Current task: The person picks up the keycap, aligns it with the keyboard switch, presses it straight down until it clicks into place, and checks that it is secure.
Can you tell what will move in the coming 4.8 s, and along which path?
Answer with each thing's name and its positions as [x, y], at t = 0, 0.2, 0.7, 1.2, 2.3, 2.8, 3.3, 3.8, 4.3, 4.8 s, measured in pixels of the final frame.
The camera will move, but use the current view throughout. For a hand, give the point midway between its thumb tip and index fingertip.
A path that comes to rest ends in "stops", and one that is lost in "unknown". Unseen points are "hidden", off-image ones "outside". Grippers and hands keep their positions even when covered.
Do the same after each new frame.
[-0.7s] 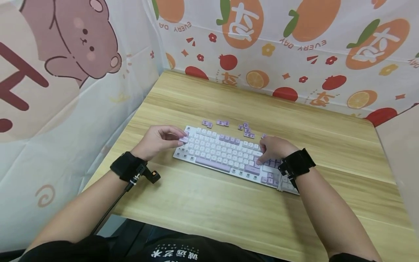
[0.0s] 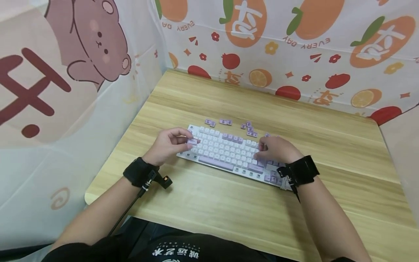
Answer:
medium-width purple keycap: [192, 142] [201, 145] [210, 145] [220, 145] [217, 149] [216, 152] [183, 137] [190, 137] stops
left hand: [181, 143] [188, 146] [205, 145] [211, 145] [208, 149] [206, 153] [173, 137] [180, 138] [179, 137] [174, 133]
right hand: [246, 155] [225, 147] [204, 152] [210, 147] [209, 149] [209, 151] [214, 156] [216, 157] [215, 159] [215, 161]

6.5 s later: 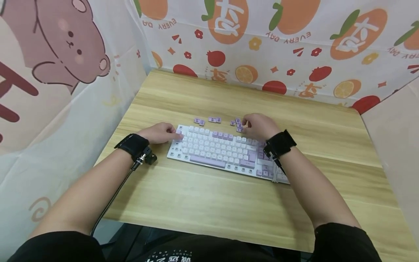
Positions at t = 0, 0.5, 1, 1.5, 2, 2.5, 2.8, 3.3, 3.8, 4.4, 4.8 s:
long purple keycap: [240, 130] [238, 129] [239, 125] [248, 118] [258, 117] [263, 110] [260, 110] [242, 112] [219, 119] [215, 124] [215, 123]
left hand: [167, 137] [166, 136] [166, 135] [164, 131] [163, 130] [162, 127] [167, 107] [204, 110] [211, 126] [208, 130] [206, 128]
right hand: [232, 128] [232, 133] [229, 127] [234, 117] [244, 115] [244, 103] [242, 104] [232, 106] [211, 118] [206, 125] [208, 124]

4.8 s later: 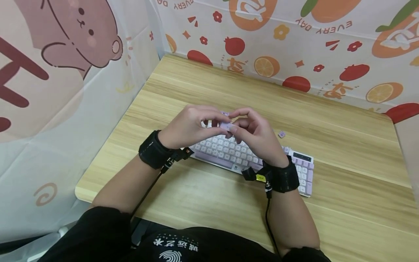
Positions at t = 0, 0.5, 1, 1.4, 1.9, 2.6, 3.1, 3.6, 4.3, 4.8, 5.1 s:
long purple keycap: [227, 127] [227, 127] [203, 130] [181, 140] [182, 142] stops
small purple keycap with logo: [207, 115] [207, 115] [207, 115] [207, 115] [207, 115] [207, 115] [207, 115] [207, 115] [207, 115] [214, 112] [219, 111]
left hand: [217, 128] [216, 127] [192, 132] [169, 142] [170, 145] [171, 142] [167, 139] [168, 139] [190, 110] [198, 115] [197, 117]
right hand: [219, 123] [222, 124] [217, 129] [218, 131] [215, 132] [215, 133] [214, 134] [238, 120] [245, 118] [241, 119] [241, 120]

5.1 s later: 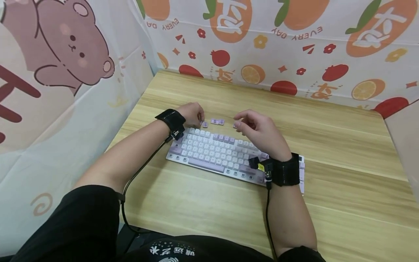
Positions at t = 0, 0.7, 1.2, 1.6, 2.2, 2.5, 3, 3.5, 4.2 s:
small purple keycap with logo: [206, 116] [217, 109] [231, 118] [230, 120] [221, 117] [221, 118] [224, 117] [217, 122] [182, 153]
left hand: [189, 124] [209, 105] [220, 115] [215, 121] [211, 118] [211, 119] [211, 113] [203, 118] [156, 123]
right hand: [223, 123] [222, 117] [220, 119] [217, 122] [213, 118] [215, 118] [214, 118] [203, 123] [164, 157]

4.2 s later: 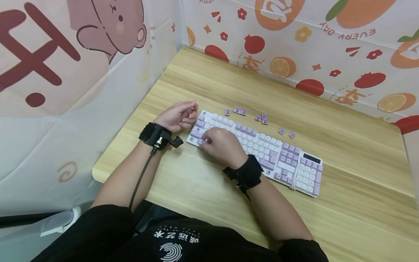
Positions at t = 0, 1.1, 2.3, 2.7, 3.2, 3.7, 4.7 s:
small purple keycap with logo: [207, 140] [198, 141] stops
small purple keycap: [227, 112] [227, 112] hidden hidden [229, 116] [245, 121] [278, 130]
right hand: [190, 143] [191, 138] [213, 113] [210, 111] [217, 115] [231, 123] [265, 130]

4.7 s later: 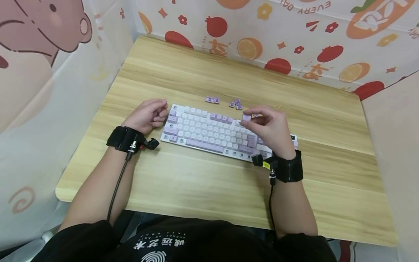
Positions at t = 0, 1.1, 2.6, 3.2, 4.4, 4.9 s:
small purple keycap: [247, 117] [253, 157] [251, 158] stops
right hand: [232, 119] [237, 159] [239, 159] [237, 160] [239, 124] [222, 102]

